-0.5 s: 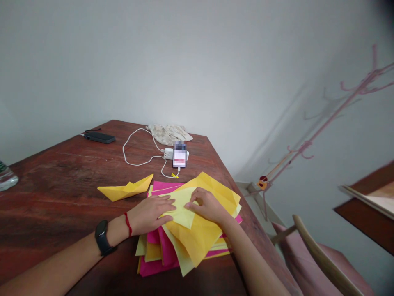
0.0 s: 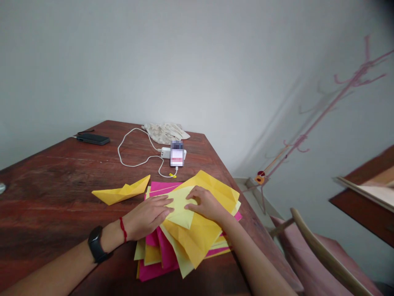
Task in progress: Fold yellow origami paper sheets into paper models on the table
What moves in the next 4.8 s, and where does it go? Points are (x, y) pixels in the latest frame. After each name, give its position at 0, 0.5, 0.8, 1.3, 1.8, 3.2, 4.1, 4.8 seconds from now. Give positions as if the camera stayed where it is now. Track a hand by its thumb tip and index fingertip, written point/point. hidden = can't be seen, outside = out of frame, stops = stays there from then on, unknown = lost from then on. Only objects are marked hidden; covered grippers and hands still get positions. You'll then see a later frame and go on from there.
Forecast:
pale yellow folded origami paper: (179, 206) (179, 205) (180, 202) (182, 190) (186, 182) (183, 182) (181, 178) (182, 182)
left hand: (169, 214)/(176, 213) (170, 227)/(178, 211) (161, 208)/(176, 204) (160, 196)/(167, 188) (161, 195)/(164, 177) (161, 195)/(168, 192) (162, 188)/(161, 198) (162, 189)/(154, 177)
right hand: (185, 207)/(187, 201) (186, 203)/(187, 201) (188, 197)/(187, 198) (194, 193)/(193, 188) (204, 181)/(201, 180) (203, 182)/(198, 182) (200, 184)/(198, 182) (199, 187)/(199, 182)

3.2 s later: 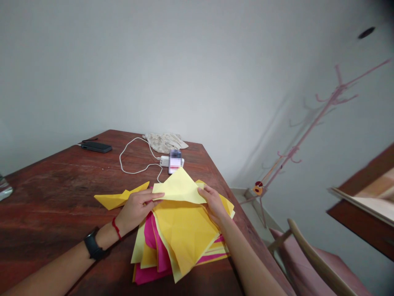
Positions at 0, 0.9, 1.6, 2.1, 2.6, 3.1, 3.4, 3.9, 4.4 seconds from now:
pale yellow folded origami paper: (180, 187) (178, 184) (179, 187) (185, 195) (185, 204) (182, 203) (181, 202) (184, 204) (183, 201)
left hand: (159, 199)/(165, 197) (160, 193)/(159, 203) (161, 193)/(153, 183) (165, 208)/(171, 209) (175, 229)/(177, 220) (174, 230)/(173, 223) (174, 228)/(176, 214) (174, 224)/(177, 210) (169, 218)/(174, 201)
right hand: (198, 188)/(194, 189) (196, 190)/(194, 188) (195, 192)/(195, 189) (186, 199)/(184, 197) (181, 211)/(177, 206) (178, 223)/(172, 216) (178, 220)/(173, 214) (178, 223)/(173, 208) (181, 210)/(181, 202)

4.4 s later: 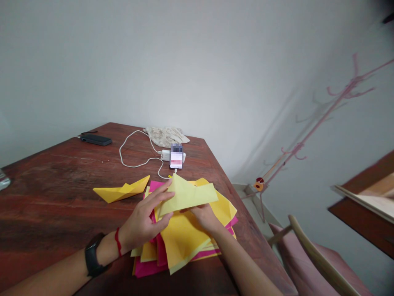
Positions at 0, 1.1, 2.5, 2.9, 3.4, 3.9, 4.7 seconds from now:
pale yellow folded origami paper: (185, 196) (169, 203) (170, 210) (173, 203) (174, 198) (178, 200) (175, 199)
left hand: (169, 213)/(175, 196) (168, 207)/(168, 182) (167, 199)/(169, 189) (170, 202)/(173, 195) (171, 207)/(171, 209) (172, 213)/(173, 216) (169, 207)/(170, 208)
right hand: (182, 205)/(182, 197) (180, 209)/(175, 191) (181, 205)/(179, 189) (179, 203)/(183, 202) (177, 208)/(174, 200) (176, 212)/(172, 202) (175, 213)/(172, 202)

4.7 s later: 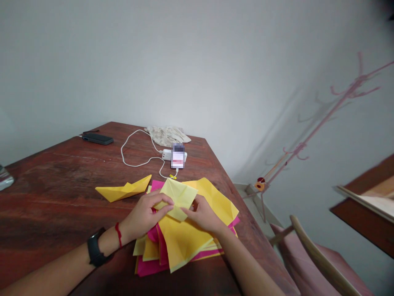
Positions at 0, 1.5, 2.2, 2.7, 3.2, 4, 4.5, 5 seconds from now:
pale yellow folded origami paper: (177, 198) (174, 213) (175, 222) (177, 224) (178, 224) (175, 205) (179, 201) (179, 200)
left hand: (171, 206)/(172, 207) (170, 202)/(172, 198) (171, 208)/(171, 212) (170, 208)/(172, 212) (175, 217)/(175, 219) (169, 195)/(167, 189) (167, 193)/(161, 193) (170, 198)/(166, 194)
right hand: (177, 212)/(174, 202) (183, 207)/(183, 206) (179, 206)/(180, 213) (181, 202)/(181, 208) (182, 202)/(188, 212) (184, 201)/(186, 190) (188, 193)/(195, 194) (190, 194)/(195, 195)

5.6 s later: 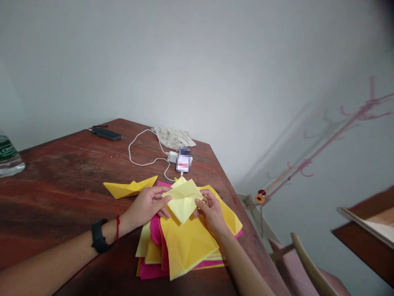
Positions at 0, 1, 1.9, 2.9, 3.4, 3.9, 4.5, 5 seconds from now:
pale yellow folded origami paper: (183, 200) (183, 198) (185, 195) (186, 208) (188, 207) (184, 204) stops
left hand: (175, 198)/(174, 192) (176, 206)/(175, 192) (173, 199)/(177, 196) (179, 216)/(183, 217) (176, 212)/(182, 208) (174, 211)/(183, 206) (175, 214)/(180, 202) (174, 211)/(179, 193)
right hand: (196, 199)/(198, 198) (192, 205)/(197, 193) (196, 200)/(198, 197) (189, 213)/(188, 208) (187, 209)/(185, 210) (185, 208)/(183, 200) (182, 220)/(185, 189) (186, 218)/(187, 187)

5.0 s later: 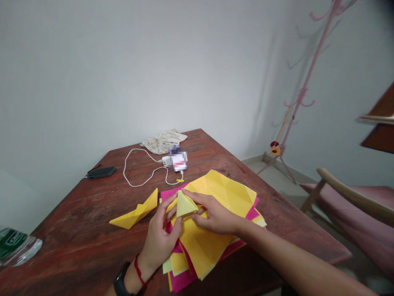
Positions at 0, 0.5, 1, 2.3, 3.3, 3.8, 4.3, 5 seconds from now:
pale yellow folded origami paper: (185, 205) (186, 210) (187, 224) (174, 202) (179, 205) (178, 205) (179, 202) (183, 204)
left hand: (179, 218)/(177, 198) (177, 220)/(183, 202) (184, 217)/(185, 206) (174, 210)/(175, 205) (182, 214)/(181, 210) (182, 214)/(179, 209) (180, 210)/(180, 215) (185, 217)/(186, 228)
right hand: (194, 218)/(179, 190) (198, 200)/(186, 201) (189, 223)/(191, 217) (196, 202)/(200, 193) (190, 203)/(196, 207) (189, 206)/(194, 206) (191, 214)/(186, 203) (190, 215)/(187, 212)

